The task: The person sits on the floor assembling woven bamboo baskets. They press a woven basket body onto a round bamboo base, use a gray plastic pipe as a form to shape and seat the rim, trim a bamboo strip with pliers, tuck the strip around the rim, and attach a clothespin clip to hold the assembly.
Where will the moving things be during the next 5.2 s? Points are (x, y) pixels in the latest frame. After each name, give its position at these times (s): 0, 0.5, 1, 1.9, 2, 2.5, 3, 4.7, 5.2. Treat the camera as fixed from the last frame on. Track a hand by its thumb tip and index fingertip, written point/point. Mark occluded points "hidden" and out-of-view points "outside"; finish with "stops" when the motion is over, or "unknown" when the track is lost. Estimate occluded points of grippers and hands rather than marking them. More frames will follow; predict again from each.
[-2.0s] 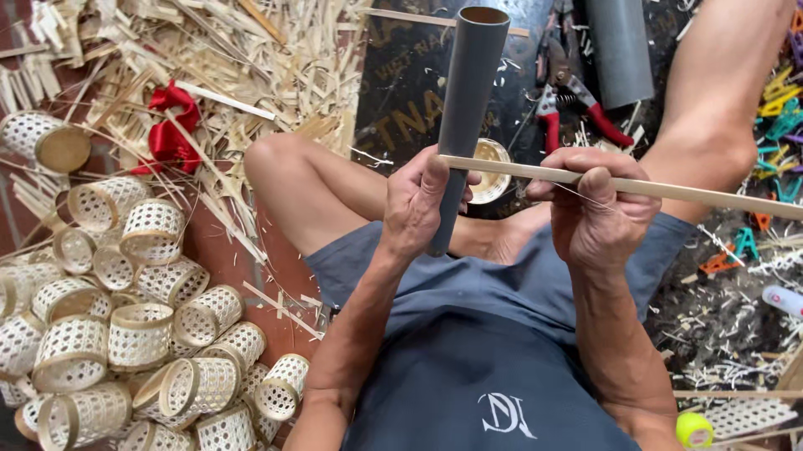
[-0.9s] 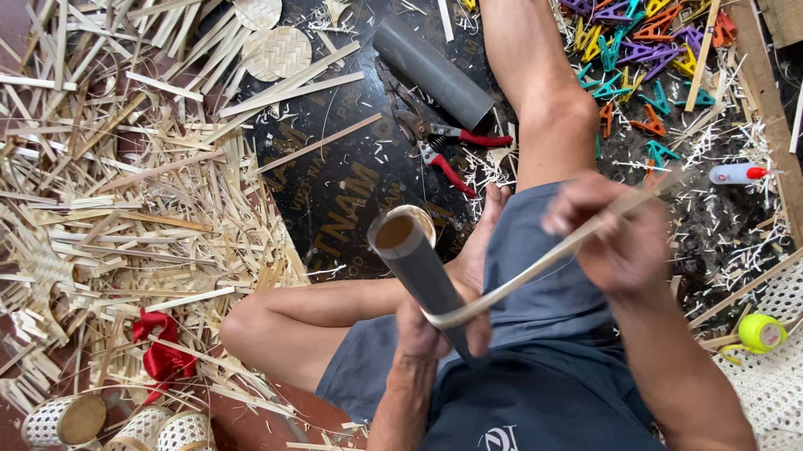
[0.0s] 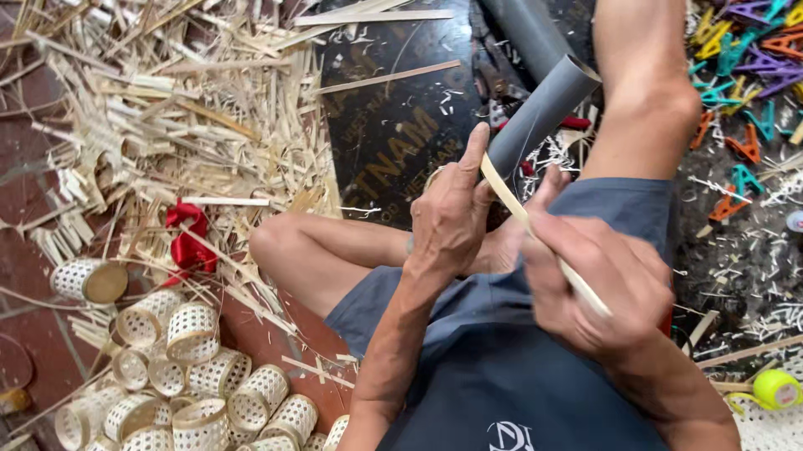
narrow gray plastic pipe: (504, 153) (553, 254) (548, 164) (560, 226) (557, 235) (465, 217) (263, 286) (269, 270) (269, 270)
flat bamboo rim strip: (533, 228) (547, 280) (543, 169) (555, 241) (552, 251) (459, 232) (376, 178) (385, 164) (431, 147)
dark metal pliers: (487, 65) (487, 65) (487, 65) (487, 65) (487, 65) (487, 65) (487, 65) (506, 48) (478, 169)
left hand: (491, 179)/(478, 127) (516, 256)/(573, 292) (522, 205)/(533, 154) (528, 247)/(547, 249) (525, 252)/(549, 263) (444, 246)/(458, 221) (264, 269)/(257, 268) (382, 176)/(386, 160) (427, 152)/(430, 139)
right hand: (533, 244)/(548, 218) (578, 231)/(540, 247) (578, 196)/(584, 197) (570, 241)/(550, 197) (560, 251)/(538, 212) (465, 217)/(458, 180) (380, 243)/(389, 226) (501, 55)/(486, 29) (495, 201)/(471, 142)

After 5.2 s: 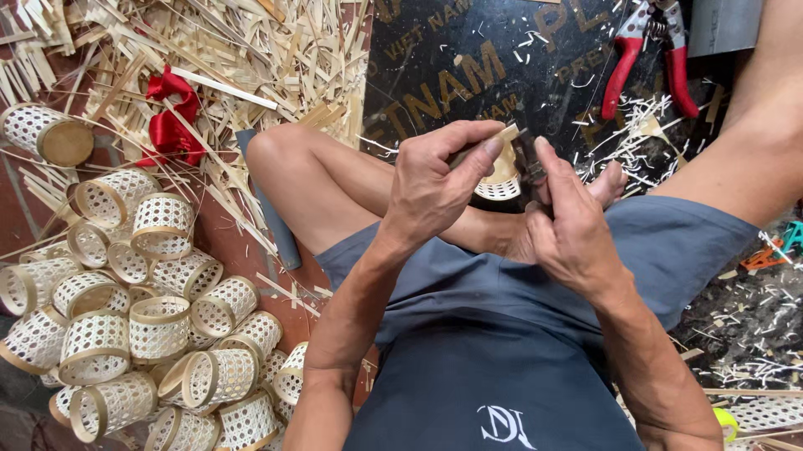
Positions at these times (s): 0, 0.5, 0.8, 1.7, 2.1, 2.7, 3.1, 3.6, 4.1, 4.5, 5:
flat bamboo rim strip: (499, 137) (493, 161) (484, 165) (431, 155) (406, 194) (421, 132) (485, 162) (483, 182) (477, 168) (473, 196) (469, 208)
dark metal pliers: (533, 169) (525, 194) (515, 202) (481, 228) (540, 222) (573, 160) (531, 175) (518, 200) (510, 189) (499, 214) (498, 225)
left hand: (494, 142)/(500, 125) (492, 167)/(495, 152) (480, 171)/(484, 161) (444, 198)/(441, 186) (331, 123)/(324, 101) (399, 147)/(416, 129) (477, 173)/(482, 155) (482, 194)/(480, 189) (479, 184)/(474, 175) (472, 209)/(465, 201) (469, 214)/(461, 210)
right hand: (538, 211)/(541, 140) (509, 221)/(509, 186) (502, 234)/(492, 205) (488, 261)/(454, 236) (510, 222)/(523, 193) (555, 195)/(568, 141) (534, 191)/(549, 138) (505, 231)/(507, 199) (495, 219)/(503, 176) (490, 244)/(485, 224) (491, 250)/(481, 233)

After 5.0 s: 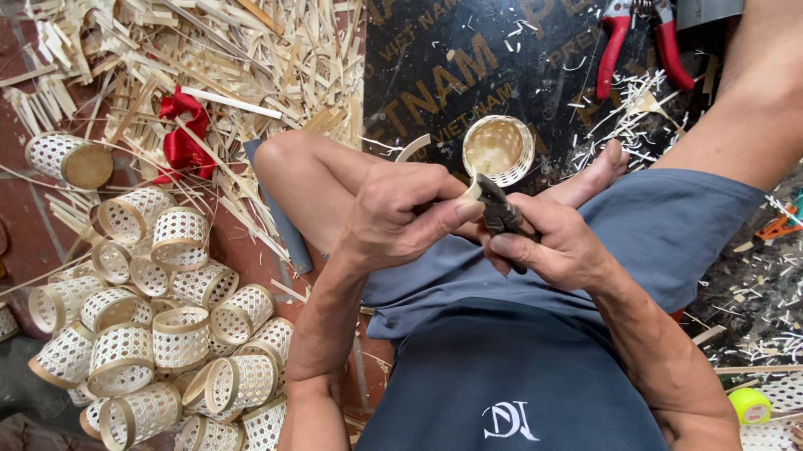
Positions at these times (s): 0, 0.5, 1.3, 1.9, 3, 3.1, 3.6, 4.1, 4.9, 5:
flat bamboo rim strip: (469, 194) (457, 181) (348, 165) (737, 136) (569, 188) (568, 189) (496, 144) (497, 133) stops
dark metal pliers: (503, 215) (497, 208) (529, 135) (555, 75) hidden hidden hidden hidden hidden hidden
small woven bamboo basket: (498, 149) (498, 149) (498, 149) (514, 169) (493, 158) stops
left hand: (469, 200)/(461, 197) (467, 193)/(453, 191) (208, 161)/(234, 134) (484, 169)/(472, 161) (414, 198)/(431, 183) (406, 213)/(424, 199) (473, 227)/(481, 214) (475, 211)/(483, 197) (500, 195)/(503, 189) (498, 196)/(500, 193)
right hand: (496, 238)/(485, 222) (490, 232)/(480, 206) unknown

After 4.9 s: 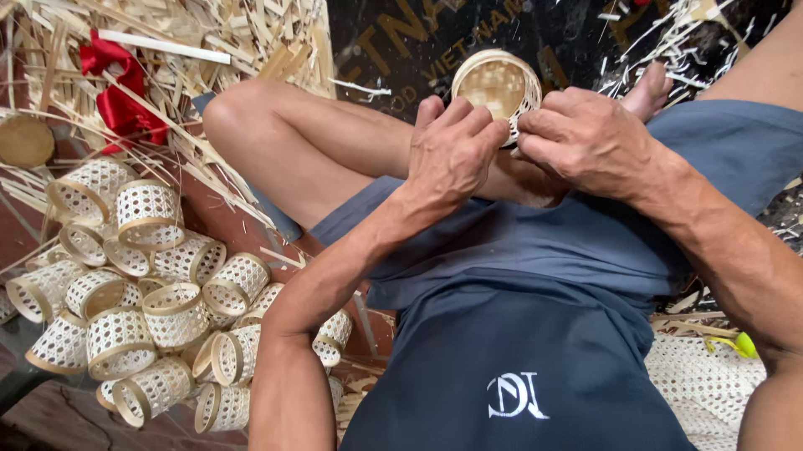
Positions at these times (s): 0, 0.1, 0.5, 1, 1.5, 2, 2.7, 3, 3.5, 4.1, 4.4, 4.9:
flat bamboo rim strip: (497, 58) (495, 60) (495, 63) (498, 54) (496, 52) (491, 62) (489, 94) (478, 116) (472, 157) (471, 175) (486, 205) (457, 173)
small woven bamboo basket: (497, 94) (495, 98) (498, 102) (498, 88) (494, 88) (491, 90) (488, 136) (473, 152) (461, 194) (451, 207) (462, 207) (445, 213)
left hand: (498, 139)/(502, 132) (496, 141)/(498, 137) (483, 152)/(488, 144) (477, 153)/(484, 134) (477, 152)/(487, 128) (468, 157)/(489, 132) (471, 186)/(479, 169) (466, 218)/(475, 196) (467, 247)/(473, 227) (470, 271)/(479, 251) (461, 291)/(476, 255) (462, 273)/(474, 251)
right hand: (542, 164)/(530, 141) (543, 164)/(529, 142) (543, 165)/(530, 139) (508, 145)/(505, 127) (526, 141)/(520, 132) (535, 153)/(518, 132) (523, 182)/(517, 164) (526, 209)/(506, 192) (513, 240)/(504, 223) (522, 244)/(509, 220) (523, 195)/(523, 177) (516, 223)/(498, 191)

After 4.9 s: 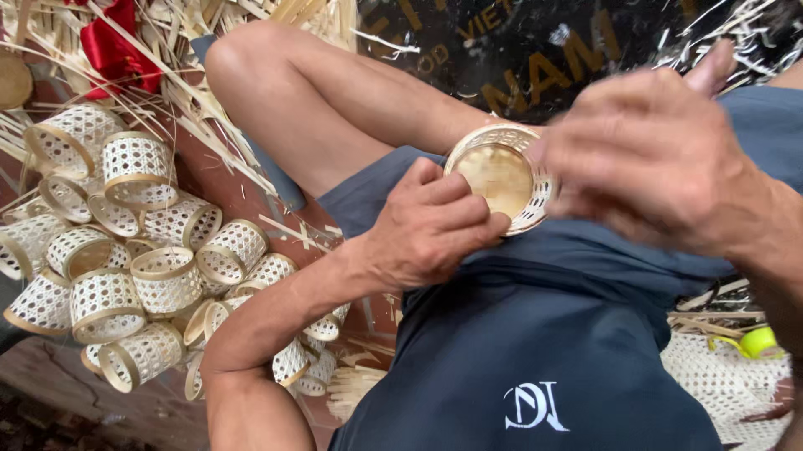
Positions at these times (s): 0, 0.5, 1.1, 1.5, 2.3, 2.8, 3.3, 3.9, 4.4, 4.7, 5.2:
flat bamboo rim strip: (496, 138) (520, 176) (531, 218) (530, 231) (544, 246) (539, 250) (544, 239) (556, 217) (561, 210) (556, 245) (558, 300)
small woven bamboo basket: (499, 178) (525, 228) (533, 252) (531, 251) (541, 239) (537, 240) (542, 238) (550, 244) (554, 231) (557, 260) (554, 278)
left hand: (490, 249)/(507, 226) (485, 283)/(485, 266) (480, 300)/(484, 285) (472, 326)/(485, 301) (469, 336)/(497, 297) (473, 338)/(494, 298) (478, 337)/(488, 307) (502, 305)/(509, 279) (515, 222)/(544, 191) (519, 257)/(538, 243) (525, 306)/(529, 282)
right hand: (558, 198)/(544, 160) (564, 292)/(563, 270) (569, 297)/(585, 289) (594, 320)/(589, 306) (598, 313)/(603, 306) (624, 334)/(607, 312) (585, 318)/(572, 293) (582, 298)/(579, 285) (597, 242)/(595, 229) (597, 263)/(601, 256) (589, 327)/(605, 317)

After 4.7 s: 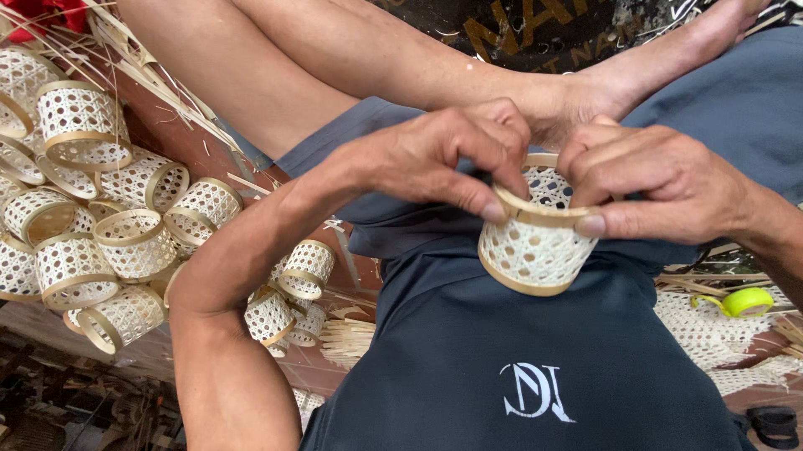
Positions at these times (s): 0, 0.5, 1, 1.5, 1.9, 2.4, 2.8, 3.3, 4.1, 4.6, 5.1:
flat bamboo rim strip: (540, 210) (537, 274) (540, 275) (534, 189) (548, 209) (562, 239) (570, 223) (568, 227) outside outside outside
small woven bamboo basket: (540, 228) (534, 250) (539, 248) (539, 223) (548, 234) (563, 230) (564, 216) (568, 220) outside (520, 7) (513, 20)
left hand: (496, 226)/(520, 209) (500, 281)/(507, 253) (513, 285)/(508, 258) (484, 196)/(500, 191) (490, 219)/(515, 191) (524, 253)/(540, 229) (539, 245)/(560, 210) (541, 238)/(564, 199) (538, 66)/(539, 48) (506, 6)/outside outside
right hand: (584, 232)/(589, 223) (568, 304)/(586, 292) (554, 316)/(600, 300) (587, 202)/(570, 182) (608, 221)/(601, 190) (591, 259)/(593, 227) (590, 255)/(590, 229) (601, 249)/(603, 236) (562, 26)/outside (562, 18)/outside (559, 15)/outside

